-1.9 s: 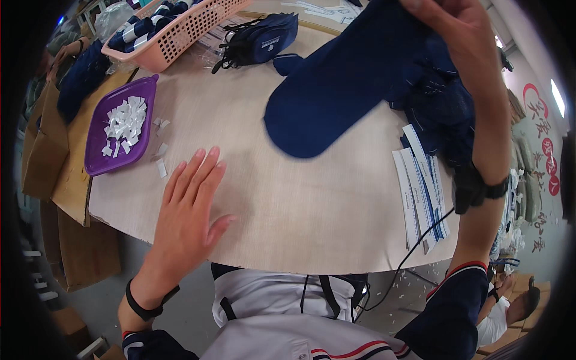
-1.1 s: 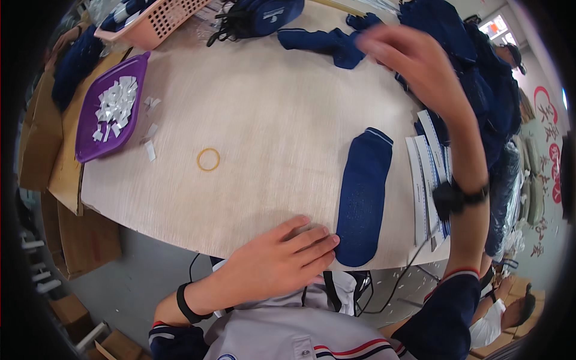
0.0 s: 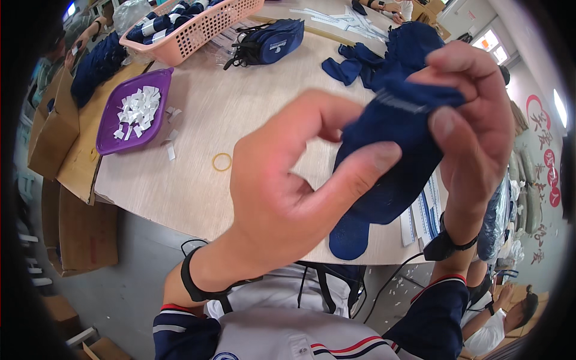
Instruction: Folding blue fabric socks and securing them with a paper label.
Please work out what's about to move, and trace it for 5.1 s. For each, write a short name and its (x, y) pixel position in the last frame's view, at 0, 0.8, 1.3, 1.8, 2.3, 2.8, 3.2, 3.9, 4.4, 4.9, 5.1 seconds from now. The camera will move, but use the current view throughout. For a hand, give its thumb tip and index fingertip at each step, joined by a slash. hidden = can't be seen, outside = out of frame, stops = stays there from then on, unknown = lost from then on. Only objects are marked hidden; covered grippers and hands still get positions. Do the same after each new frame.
navy blue sock: (349, 232) hidden hidden hidden hidden hidden (353, 213) (348, 234) (362, 160) stops
navy blue sock: (396, 148) (351, 193) (359, 191) (355, 184) (358, 183) (361, 188) (348, 236) hidden hidden hidden hidden
left hand: (376, 173)/(352, 100) (313, 277)/(315, 268) (325, 260)/(331, 256) (358, 239)/(363, 198) (357, 240)/(365, 196) (355, 237)/(359, 184) (323, 267)/(330, 231) (319, 270)/(319, 237) (272, 231)/(291, 202) (242, 151)/(248, 105) (279, 52)/(280, 36)
right hand: (452, 101)/(445, 47) (355, 138)/(349, 128) (362, 143)/(357, 131) (360, 148)/(359, 139) (366, 153)/(366, 148) (364, 152)/(363, 141) (373, 221)/(375, 218) (346, 272)/(347, 268) (386, 128)/(382, 111) (352, 174)/(351, 127) (355, 191)/(357, 128)

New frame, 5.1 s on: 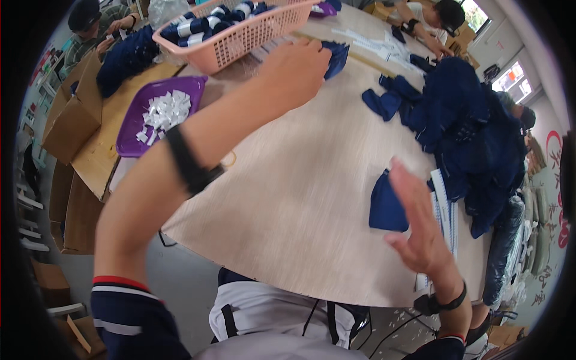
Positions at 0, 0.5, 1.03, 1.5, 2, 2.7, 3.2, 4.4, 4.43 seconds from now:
navy blue sock: (387, 203) (387, 203) (387, 203) (387, 203) (387, 203) (387, 203) (387, 203) (398, 205) (399, 204)
navy satin eye mask with black straps: (331, 59) (329, 55) (343, 194) (337, 239) (338, 253) (344, 249) (348, 249) (349, 230) (349, 230)
navy satin eye mask with black straps: hidden (362, 74) (339, 95) (339, 95) hidden hidden hidden hidden hidden
left hand: (318, 77)/(321, 61) (334, 81)/(342, 79) (324, 255)/(337, 234) (317, 252)/(347, 223) (321, 256)/(356, 210) (332, 248)/(355, 205) (324, 253)/(365, 201) (320, 299)/(360, 262) (320, 299)/(360, 262)
right hand: (379, 237)/(391, 174) (375, 260)/(383, 224) (367, 284)/(369, 252) (357, 271)/(356, 246) (352, 237)/(362, 223) outside/(298, 325) (328, 357)/(326, 333) (386, 189)/(388, 166) (388, 194)/(390, 172)

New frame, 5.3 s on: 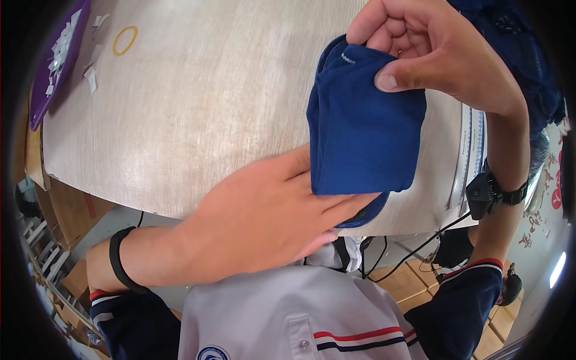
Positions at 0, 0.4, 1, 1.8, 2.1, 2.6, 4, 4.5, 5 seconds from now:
navy blue sock: (367, 124) (360, 120) (355, 90) (348, 106) (343, 147) (334, 162) (361, 167) (376, 164) (353, 214)
navy satin eye mask with black straps: (367, 209) (383, 196) (354, 199) (342, 203) (339, 215) (329, 200) (341, 195) (356, 186) (358, 204)
left hand: (326, 238)/(370, 189) (322, 231)/(358, 208) (319, 219)/(387, 142) (301, 219)/(375, 174) (324, 202)/(368, 185) unknown
right hand: (380, 83)/(357, 47) (368, 83)/(364, 44) (363, 72)/(359, 30) (388, 145)/(370, 116) (381, 158)/(371, 128) (381, 158)/(377, 139) (416, 182)/(425, 157) (441, 156)/(447, 135) (331, 214)/(322, 193)

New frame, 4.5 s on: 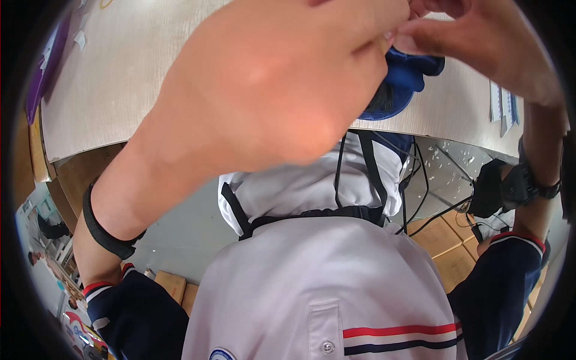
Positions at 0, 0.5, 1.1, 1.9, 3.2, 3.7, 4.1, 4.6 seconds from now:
navy blue sock: (405, 74) (393, 120) hidden hidden hidden hidden hidden hidden
navy satin eye mask with black straps: (389, 94) (400, 81) (402, 80) (394, 16) (425, 15) outside (490, 19) (537, 78)
white paper label with blue pattern: hidden hidden hidden (493, 9) (372, 64) (353, 33) outside outside
left hand: (347, 51)/(364, 29) (347, 99)/(369, 83) (355, 102)/(370, 103) (409, 56)/outside (380, 12)/outside (429, 11)/outside (445, 14)/outside (497, 44)/(508, 17)
right hand: (473, 66)/(473, 40) (368, 104)/(349, 62) (402, 92)/(385, 59) unknown

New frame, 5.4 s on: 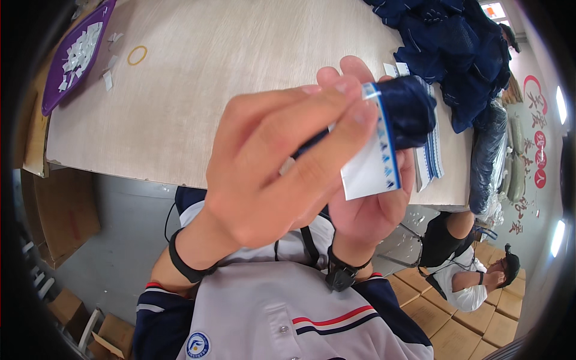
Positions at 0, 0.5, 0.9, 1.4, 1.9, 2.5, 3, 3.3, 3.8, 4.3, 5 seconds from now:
navy satin eye mask with black straps: (396, 115) (399, 127) (404, 114) (380, 137) (369, 141) (364, 105) (354, 96) (277, 87) (270, 96) hidden hidden
white paper label with blue pattern: (371, 148) (379, 162) (380, 138) (359, 142) (336, 157) (332, 125) (355, 100) (305, 119) (283, 124) hidden hidden
left hand: (322, 142)/(364, 114) (334, 166)/(367, 139) (348, 159)/(367, 116) (308, 116)/(328, 100) (296, 104)/(297, 109) (356, 164)/(339, 169) (130, 75)/(126, 27) (293, 128)/(276, 33) (252, 95)/(282, 54) unknown
right hand: (408, 150)/(378, 73) (402, 177)/(358, 79) (403, 153)/(384, 75) (396, 156)/(393, 100) (373, 172)/(384, 92) (400, 134)/(359, 77) (382, 110)/(385, 74) (325, 118)/(300, 81) (296, 107)/(220, 121) (285, 157)/(268, 143) (392, 24)/(378, 21)

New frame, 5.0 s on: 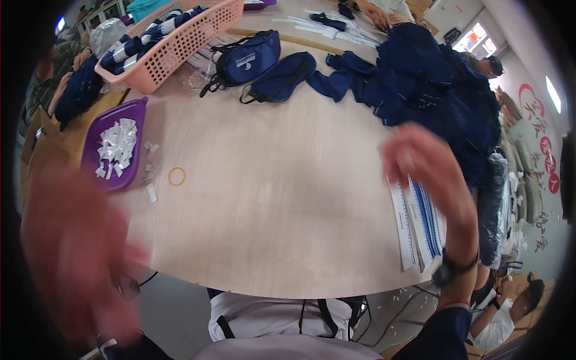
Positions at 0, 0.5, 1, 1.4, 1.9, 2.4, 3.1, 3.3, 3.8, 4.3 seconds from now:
navy blue sock: hidden (371, 68) (387, 56) (428, 142) (322, 243) (364, 231) (337, 213) stops
navy blue sock: hidden hidden hidden hidden hidden hidden (358, 71) (376, 61) (352, 167) (350, 175)
right hand: (396, 159)/(386, 151) (335, 60)/(340, 54) (402, 30)/(399, 22) (523, 84)/(512, 68) (320, 194)/(327, 180) (428, 162)/(423, 119) (370, 72)/(368, 66) (385, 65)/(386, 59) (387, 160)/(379, 157) (377, 162)/(384, 159)

